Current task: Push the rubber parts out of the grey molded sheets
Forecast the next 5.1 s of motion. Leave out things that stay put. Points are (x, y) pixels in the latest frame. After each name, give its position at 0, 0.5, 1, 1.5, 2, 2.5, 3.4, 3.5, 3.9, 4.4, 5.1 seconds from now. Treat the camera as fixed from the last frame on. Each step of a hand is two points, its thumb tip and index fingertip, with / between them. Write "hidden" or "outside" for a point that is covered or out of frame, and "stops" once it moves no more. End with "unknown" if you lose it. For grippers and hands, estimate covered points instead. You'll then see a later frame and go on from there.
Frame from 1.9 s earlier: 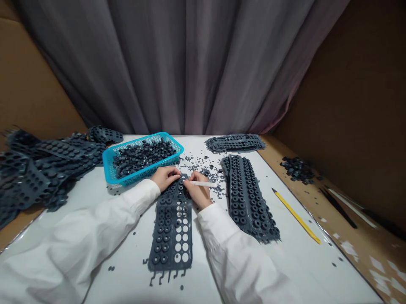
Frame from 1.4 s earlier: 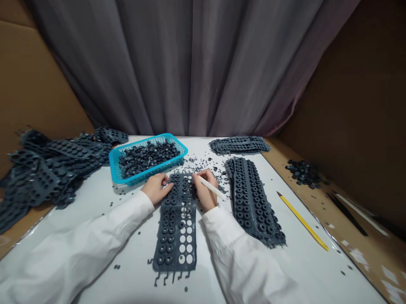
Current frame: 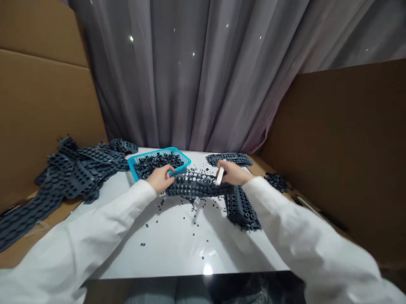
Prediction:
grey molded rubber sheet: (195, 184) (186, 204) stops
white craft knife: (220, 176) (189, 176) (220, 230) (211, 236) (214, 235) (214, 237) (214, 239) (214, 238) (220, 238) (220, 242) (220, 249)
left hand: (173, 180)/(175, 176) (176, 219)/(178, 213) (182, 235)/(186, 230) (182, 234)/(189, 231) (186, 228)/(186, 232) (184, 228)/(185, 228) (184, 223)/(184, 224) (183, 221)/(183, 221) (184, 233)/(187, 230) (185, 237)/(189, 234) (187, 229)/(186, 233)
right hand: (221, 180)/(218, 174) (184, 164)/(184, 162) (203, 227)/(200, 227) (201, 235)/(204, 237) (199, 235)/(203, 238) (199, 235)/(203, 239) (199, 237)/(203, 241) (199, 237)/(202, 240) (203, 235)/(205, 237) (201, 238)/(203, 240) (201, 241)/(203, 245)

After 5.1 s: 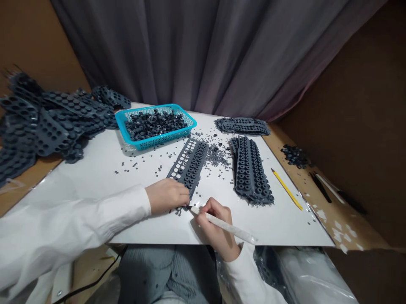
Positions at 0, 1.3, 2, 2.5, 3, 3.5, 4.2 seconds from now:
white craft knife: (223, 225) (225, 222) (225, 223) (228, 220) (225, 218) (223, 221) (225, 213)
left hand: (187, 200)/(185, 204) (187, 198)/(186, 200) (187, 199)/(186, 201) (185, 170)/(189, 170) (187, 193)/(189, 190) (190, 191)/(189, 195) (170, 130)/(169, 129)
right hand: (202, 213)/(204, 218) (203, 209)/(203, 211) (203, 208)/(203, 211) (205, 203)/(205, 207) (205, 200)/(204, 204) (204, 202)/(203, 207) (207, 195)/(206, 199)

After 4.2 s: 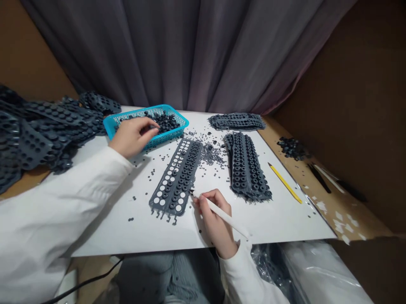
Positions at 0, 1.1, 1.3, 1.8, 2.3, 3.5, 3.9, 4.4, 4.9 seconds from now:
white craft knife: (221, 215) (215, 215) (215, 211) (218, 204) (220, 200) (221, 197) (220, 190) (225, 199) (231, 191)
left hand: (159, 132)/(158, 131) (187, 188)/(186, 191) (183, 192)/(188, 190) (187, 186)/(186, 189) (185, 182)/(186, 180) (188, 176)/(187, 178) (187, 176)/(190, 177) (187, 175)/(188, 178) (180, 157)/(184, 158)
right hand: (202, 197)/(201, 201) (199, 198)/(199, 204) (198, 196)/(197, 202) (202, 195)/(201, 199) (201, 192)/(202, 196) (203, 188)/(203, 192) (202, 185)/(202, 187) (204, 190)/(204, 193) (208, 182)/(209, 185)

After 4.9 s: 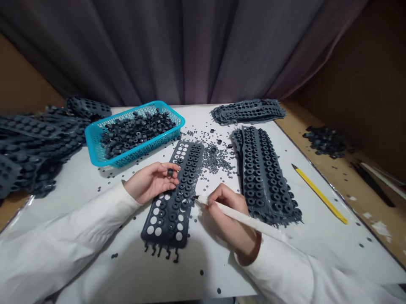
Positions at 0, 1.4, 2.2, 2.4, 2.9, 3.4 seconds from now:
white craft knife: (241, 218) (236, 204) (228, 207) (235, 200) (231, 196) (227, 198)
left hand: (171, 171)/(178, 170) (174, 167)/(181, 170) (185, 171)/(182, 172) (179, 168)/(182, 164) (190, 184)/(194, 182) (191, 178)/(191, 179)
right hand: (210, 203)/(211, 208) (209, 194)/(210, 198) (208, 198)/(210, 202) (209, 189)/(210, 193) stops

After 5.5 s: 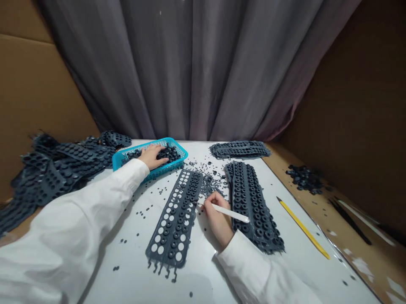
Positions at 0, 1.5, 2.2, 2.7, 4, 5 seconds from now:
white craft knife: (225, 211) (220, 206) (221, 206) (222, 206) (224, 209) (234, 205)
left hand: (168, 157)/(168, 149) (194, 195)/(197, 191) (195, 191)/(195, 190) (195, 195)/(197, 194) (190, 177)/(193, 180) (180, 186)/(185, 175)
right hand: (206, 201)/(207, 206) (207, 198)/(208, 201) (207, 197)/(208, 202) (207, 197)/(207, 199) (208, 195)/(208, 199) (217, 190)/(217, 194)

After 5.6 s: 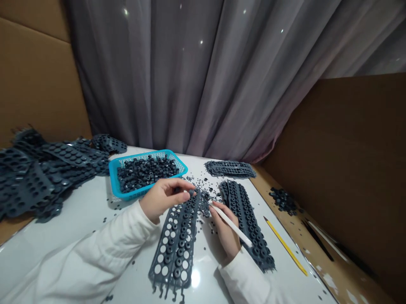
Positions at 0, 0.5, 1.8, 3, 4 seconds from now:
white craft knife: (231, 225) (229, 220) (217, 209) (221, 214) (218, 216)
left hand: (190, 191)/(192, 186) (164, 172)/(166, 167) (194, 202)/(194, 203) (193, 206)/(195, 206) (195, 196)/(192, 195)
right hand: (212, 207)/(212, 203) (211, 206)/(210, 204) (206, 207)/(209, 212) stops

